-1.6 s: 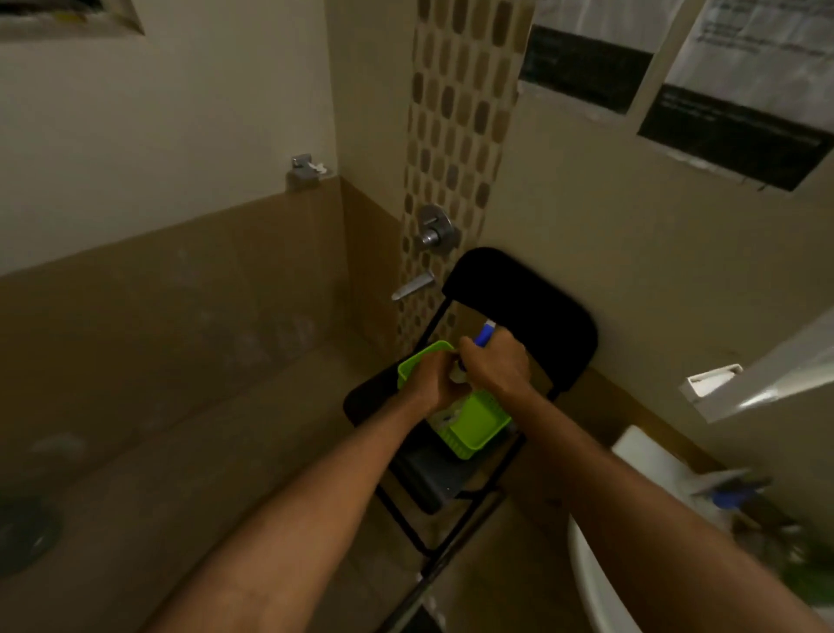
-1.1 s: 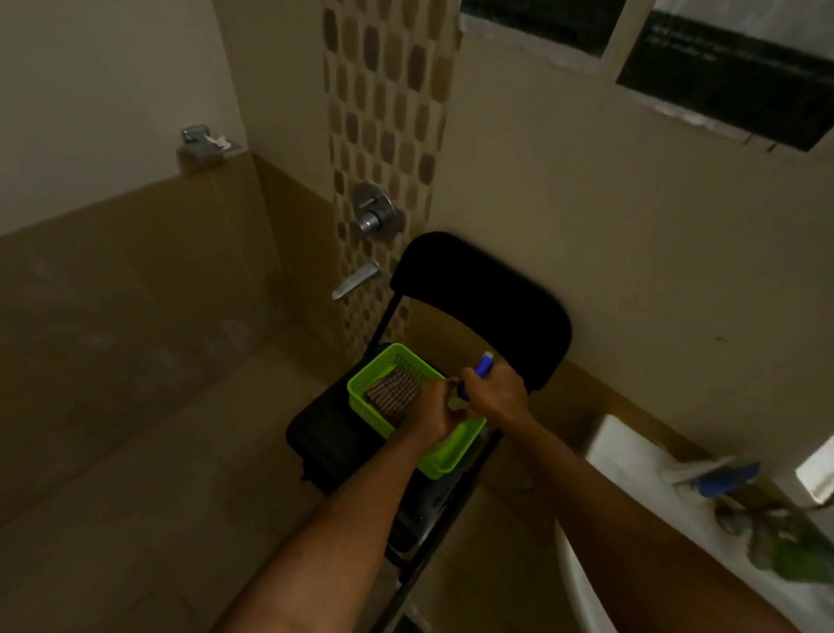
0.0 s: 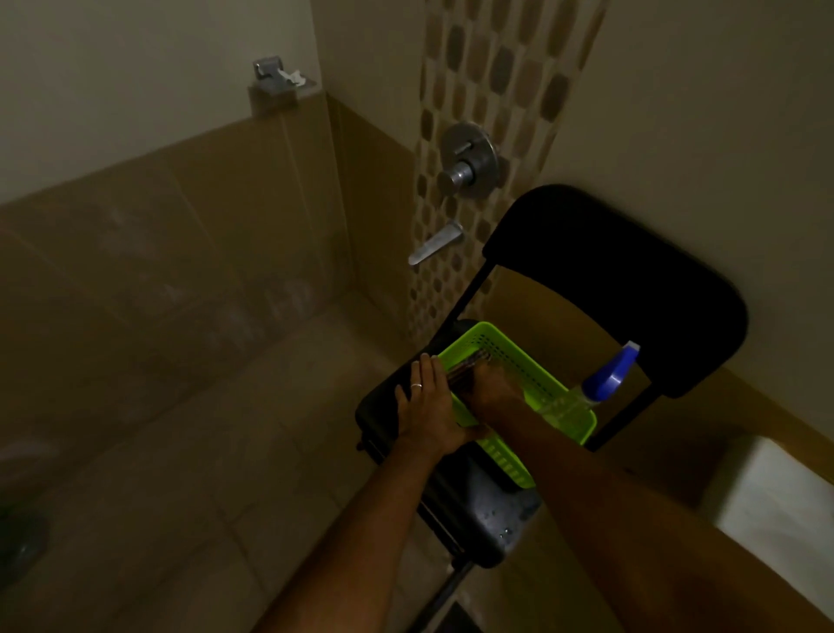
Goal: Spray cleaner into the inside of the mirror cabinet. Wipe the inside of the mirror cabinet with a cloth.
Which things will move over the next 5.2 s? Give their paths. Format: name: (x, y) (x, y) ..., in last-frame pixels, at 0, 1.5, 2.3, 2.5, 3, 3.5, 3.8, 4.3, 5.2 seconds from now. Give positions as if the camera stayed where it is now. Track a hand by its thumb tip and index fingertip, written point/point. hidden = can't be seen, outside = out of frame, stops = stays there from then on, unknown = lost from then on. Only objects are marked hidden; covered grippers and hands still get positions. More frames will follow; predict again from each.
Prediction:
dark checkered cloth: (467, 371) (479, 358) hidden hidden hidden hidden hidden hidden hidden
left hand: (492, 431)/(431, 356) (435, 388)/(430, 365) outside unknown
right hand: (459, 384)/(478, 370) (488, 331)/(481, 349) unknown

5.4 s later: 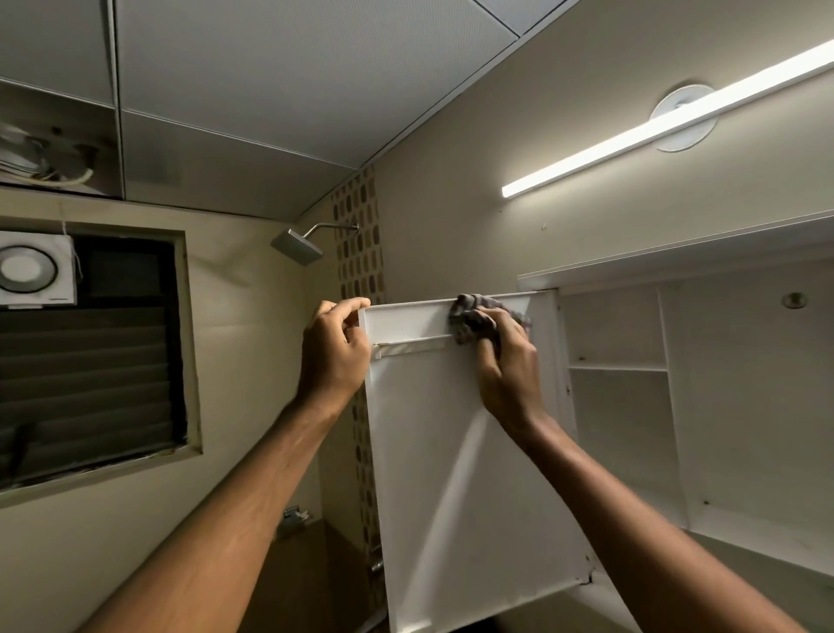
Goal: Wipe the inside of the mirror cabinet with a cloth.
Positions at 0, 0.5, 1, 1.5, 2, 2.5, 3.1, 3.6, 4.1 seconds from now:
dark checkered cloth: (480, 320) (409, 334) (515, 331) (434, 395) (418, 432) (413, 403) (511, 381) (489, 388) (424, 512)
right hand: (482, 340)/(469, 324) (415, 349)/(400, 328) (511, 361)/(512, 316) (395, 416)/(424, 368) (387, 478)/(389, 426) (378, 436)/(384, 383) (487, 399)/(507, 357) (449, 407)/(476, 365) (392, 555)/(394, 495)

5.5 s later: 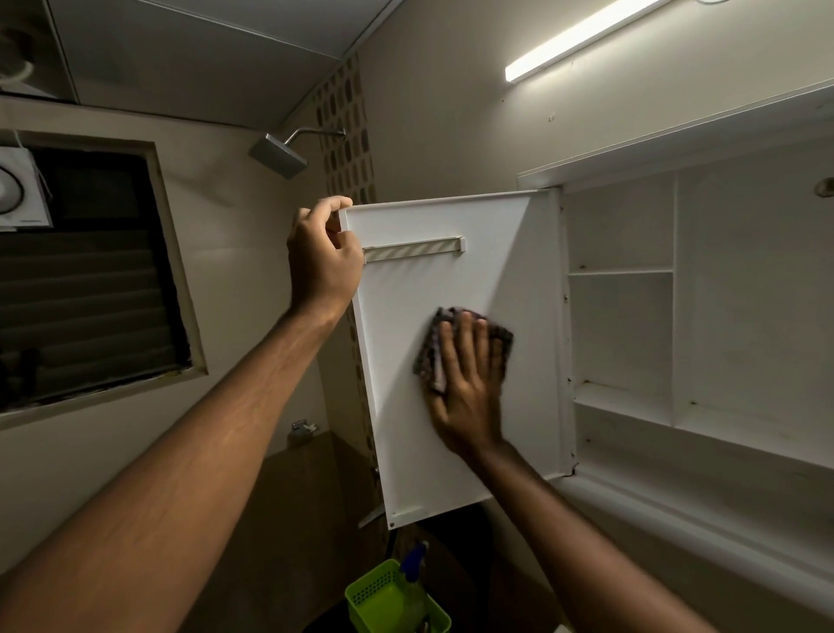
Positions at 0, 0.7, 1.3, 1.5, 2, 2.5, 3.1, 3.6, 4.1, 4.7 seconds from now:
dark checkered cloth: (463, 348) (429, 419) (533, 420) (531, 445) (416, 475) (442, 509) (559, 487) (517, 501) (444, 522) (432, 313)
right hand: (431, 371)/(452, 323) (410, 454)/(408, 402) (507, 448)/(521, 403) (501, 465)/(522, 421) (388, 519)/(389, 460) (434, 551)/(419, 509) (572, 517)/(553, 477) (513, 547)/(508, 494) (446, 557)/(435, 503) (451, 303)/(457, 265)

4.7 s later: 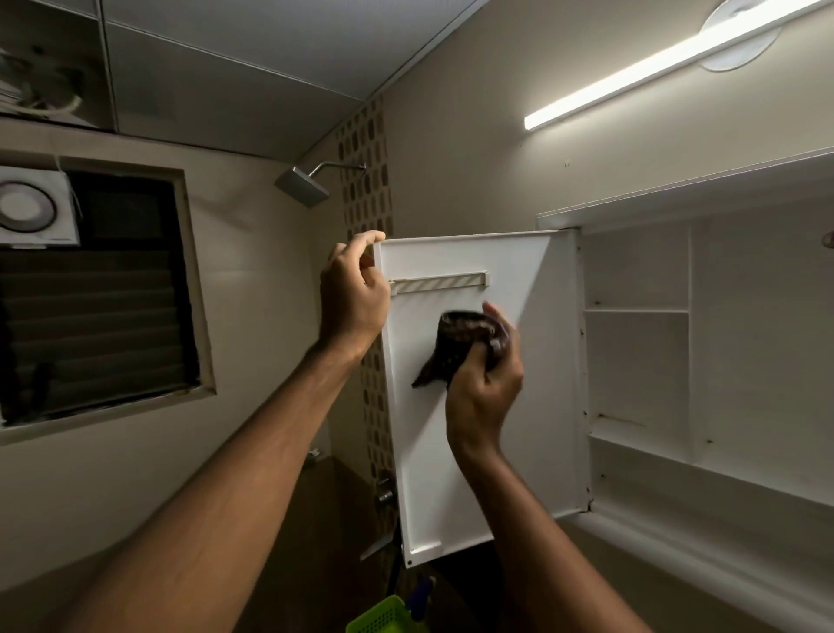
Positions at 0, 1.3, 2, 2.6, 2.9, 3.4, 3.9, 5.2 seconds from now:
dark checkered cloth: (460, 345) (437, 340) (547, 376) (559, 499) (555, 502) (433, 540) (445, 558) (611, 290)
left hand: (362, 271)/(378, 234) (367, 273)/(380, 238) (367, 275)/(380, 238) (369, 277)/(379, 234) (370, 278)/(381, 235) (368, 281)/(378, 236) (370, 280)/(378, 236) (510, 255)/(510, 236)
right hand: (478, 335)/(485, 300) (410, 374)/(408, 330) (526, 413)/(532, 373) (546, 529)/(554, 498) (542, 534)/(550, 500) (420, 595)/(414, 543) outside/(408, 594) (609, 309)/(618, 268)

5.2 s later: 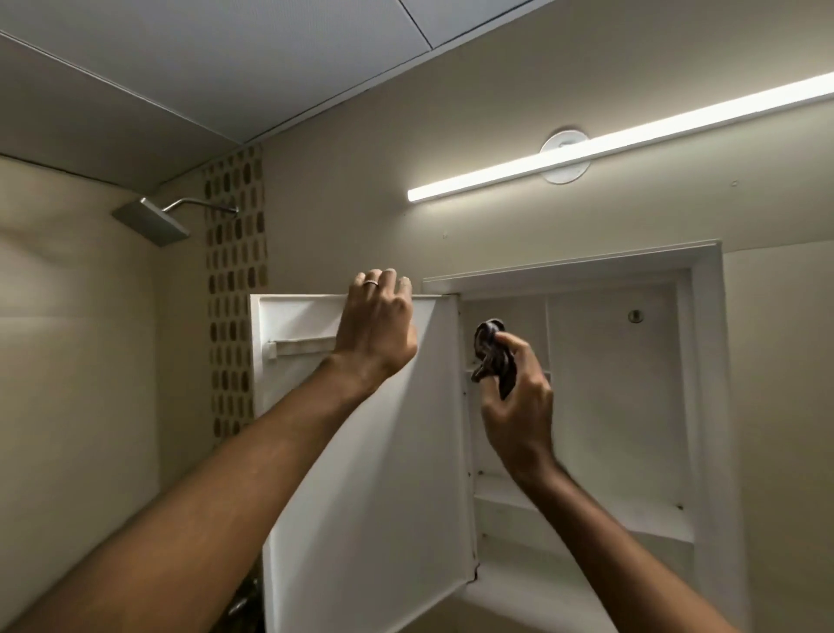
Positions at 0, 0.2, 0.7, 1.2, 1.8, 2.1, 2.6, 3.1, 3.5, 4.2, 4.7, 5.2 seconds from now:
dark checkered cloth: (493, 354) (495, 314) (488, 325) (468, 300) (479, 277) (534, 273) (638, 257) (690, 256) (704, 394) (693, 298) (707, 462) (718, 575)
left hand: (402, 317)/(401, 298) (411, 310)/(410, 301) (431, 290)/(440, 285) (412, 283)/(423, 277) (424, 279)/(429, 271) (426, 281)/(439, 277) (456, 275)/(467, 276) (455, 273)/(466, 279) (455, 275)/(465, 283) (460, 270)/(463, 277) (467, 272)/(459, 278) (504, 325)/(505, 279)
right hand: (491, 371)/(498, 334) (493, 335)/(493, 297) (485, 333)/(477, 311) (482, 312)/(470, 296) (499, 293)/(485, 273) (549, 291)/(543, 267) (658, 275)/(654, 250) (684, 296)/(700, 260) (682, 432)/(700, 393) (673, 347)/(683, 289) (683, 509)/(686, 444) (692, 619)/(691, 556)

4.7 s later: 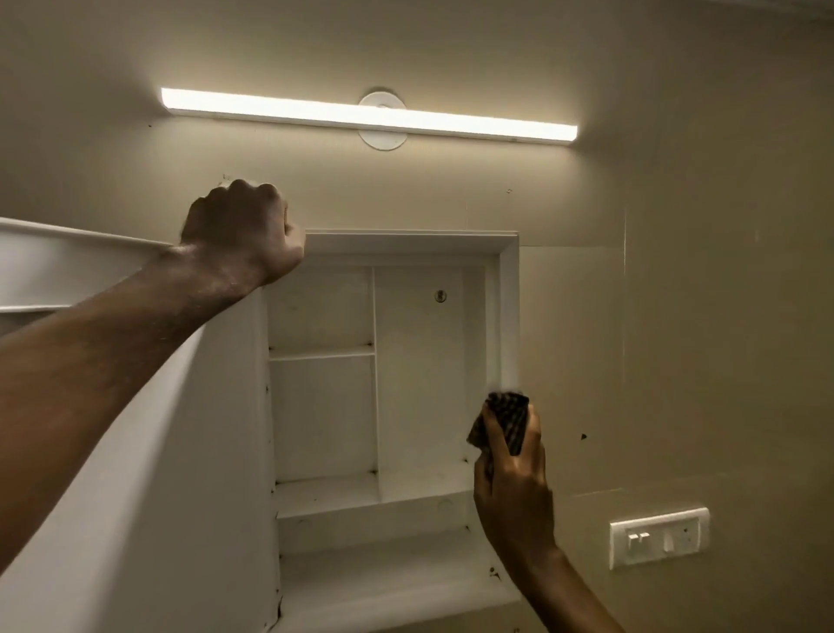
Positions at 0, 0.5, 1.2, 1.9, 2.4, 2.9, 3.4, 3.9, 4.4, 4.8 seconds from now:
dark checkered cloth: (500, 420) (503, 511) (503, 590) (396, 615) (397, 616) (399, 617) (480, 601) (332, 631) outside outside
left hand: (285, 227)/(270, 234) (334, 301)/(333, 244) (376, 487)/(375, 480) (369, 498)/(373, 499) (371, 500)/(373, 497) (370, 502)/(373, 496) (372, 502)/(374, 497) (369, 500)/(373, 506) (364, 504)/(375, 497) (341, 479)/(354, 474)
right hand: (483, 464)/(488, 408) (486, 555)/(486, 502) (477, 611)/(486, 571) (363, 620)/(398, 591) unknown

